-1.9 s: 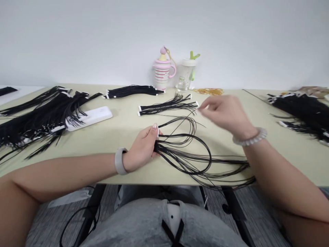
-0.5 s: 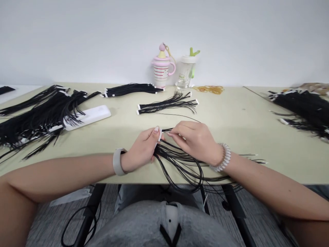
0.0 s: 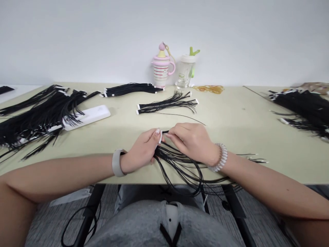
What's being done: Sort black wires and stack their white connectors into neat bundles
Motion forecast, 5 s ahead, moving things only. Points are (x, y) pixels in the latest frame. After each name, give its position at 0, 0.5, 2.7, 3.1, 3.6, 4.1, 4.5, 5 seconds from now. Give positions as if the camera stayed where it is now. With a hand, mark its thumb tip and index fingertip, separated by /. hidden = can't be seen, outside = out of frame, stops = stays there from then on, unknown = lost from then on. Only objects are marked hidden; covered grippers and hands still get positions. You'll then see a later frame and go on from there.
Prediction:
looped black wire bundle with white connector: (181, 159) (182, 161) (184, 149) (184, 148) (182, 152) stops
left hand: (162, 131)/(163, 144) (164, 132)/(163, 148) (159, 125)/(162, 137) (157, 124)/(159, 134) (158, 126)/(162, 136) (160, 127)/(163, 138) stops
right hand: (170, 137)/(171, 138) (169, 137)/(171, 139) (189, 124)/(187, 123) (193, 144)/(210, 137) (165, 144)/(166, 153) (165, 147)/(164, 152) (163, 148)/(165, 152) (164, 148)/(165, 154)

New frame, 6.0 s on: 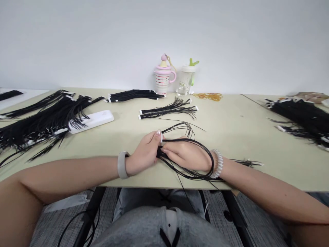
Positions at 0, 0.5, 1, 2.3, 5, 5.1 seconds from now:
right hand: (165, 152)/(165, 156) (164, 153)/(165, 157) (167, 152)/(170, 157) (175, 139)/(175, 143) unknown

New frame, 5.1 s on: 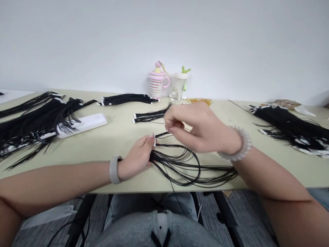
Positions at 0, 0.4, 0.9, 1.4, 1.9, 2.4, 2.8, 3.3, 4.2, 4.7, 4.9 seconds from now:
looped black wire bundle with white connector: (177, 160) (175, 157) (176, 159) (176, 160) (175, 156) (174, 157) (173, 157) (173, 157) (173, 159) (174, 157) (173, 153)
left hand: (154, 136)/(155, 148) (152, 134)/(154, 144) (151, 133)/(156, 143) (154, 134)/(156, 146) (152, 133)/(156, 144) (153, 134)/(156, 144) (153, 133)/(157, 144) (153, 134)/(156, 145) (156, 135)/(156, 149) (154, 134)/(156, 143) (153, 131)/(154, 141)
right hand: (168, 164)/(178, 162) (178, 150)/(192, 149) (165, 151)/(167, 160) (171, 153)/(171, 159) (205, 101)/(206, 88) (172, 137)/(173, 141) (173, 138)/(174, 143) (173, 137)/(173, 142) (170, 139)/(168, 143) (174, 142)/(184, 135) (184, 155)/(200, 153)

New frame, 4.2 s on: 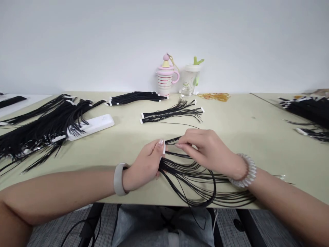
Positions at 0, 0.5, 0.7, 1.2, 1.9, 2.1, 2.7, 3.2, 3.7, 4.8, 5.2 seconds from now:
looped black wire bundle with white connector: (186, 170) (187, 166) (186, 162) (189, 169) (191, 172) (191, 172) (191, 173) (191, 168) (189, 168) (189, 172) (190, 174)
left hand: (165, 141)/(165, 156) (163, 138)/(165, 149) (161, 136)/(163, 146) (163, 138)/(165, 150) (166, 140)/(166, 154) (167, 140)/(166, 154) (165, 139)/(167, 153) (164, 138)/(166, 151) (164, 138)/(166, 151) (167, 142)/(167, 157) (169, 144)/(167, 160)
right hand: (182, 145)/(180, 149) (187, 149)/(199, 141) (200, 165)/(220, 164) (171, 159)/(173, 171) (173, 162)/(181, 170) (176, 162)/(182, 169) (182, 162)/(194, 170) (228, 99)/(225, 93) (187, 137)/(183, 139) (180, 149)/(182, 155) (179, 148)/(183, 155)

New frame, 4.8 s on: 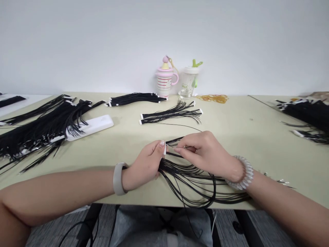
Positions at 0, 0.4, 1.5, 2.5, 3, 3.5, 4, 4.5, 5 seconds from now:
looped black wire bundle with white connector: (187, 172) (188, 174) (188, 177) (187, 167) (187, 165) (183, 165) (180, 167) stops
left hand: (166, 142)/(166, 158) (168, 144)/(166, 161) (169, 146)/(165, 163) (161, 139)/(164, 150) (160, 138)/(164, 149) (160, 137)/(165, 151) (160, 138)/(165, 151) (161, 138)/(163, 152) (161, 138)/(162, 154)
right hand: (179, 150)/(180, 156) (178, 149)/(181, 155) (179, 154)/(181, 158) (171, 160)/(178, 170) (223, 104)/(217, 98) (181, 144)/(181, 147) (180, 144)/(179, 147) (186, 146)/(178, 146) (186, 147)/(178, 147)

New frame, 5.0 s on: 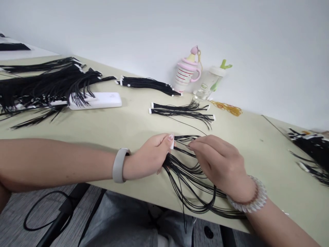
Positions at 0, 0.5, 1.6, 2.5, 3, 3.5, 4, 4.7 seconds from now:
looped black wire bundle with white connector: (189, 172) (188, 172) (191, 176) (197, 176) (198, 178) (195, 171) (197, 171) (193, 175)
right hand: (198, 152)/(191, 150) (195, 150)/(190, 150) (188, 152)/(195, 148) (179, 161)/(174, 169) (183, 165)/(183, 171) (226, 130)/(223, 130) (209, 140)/(204, 143) (193, 147)/(194, 156)

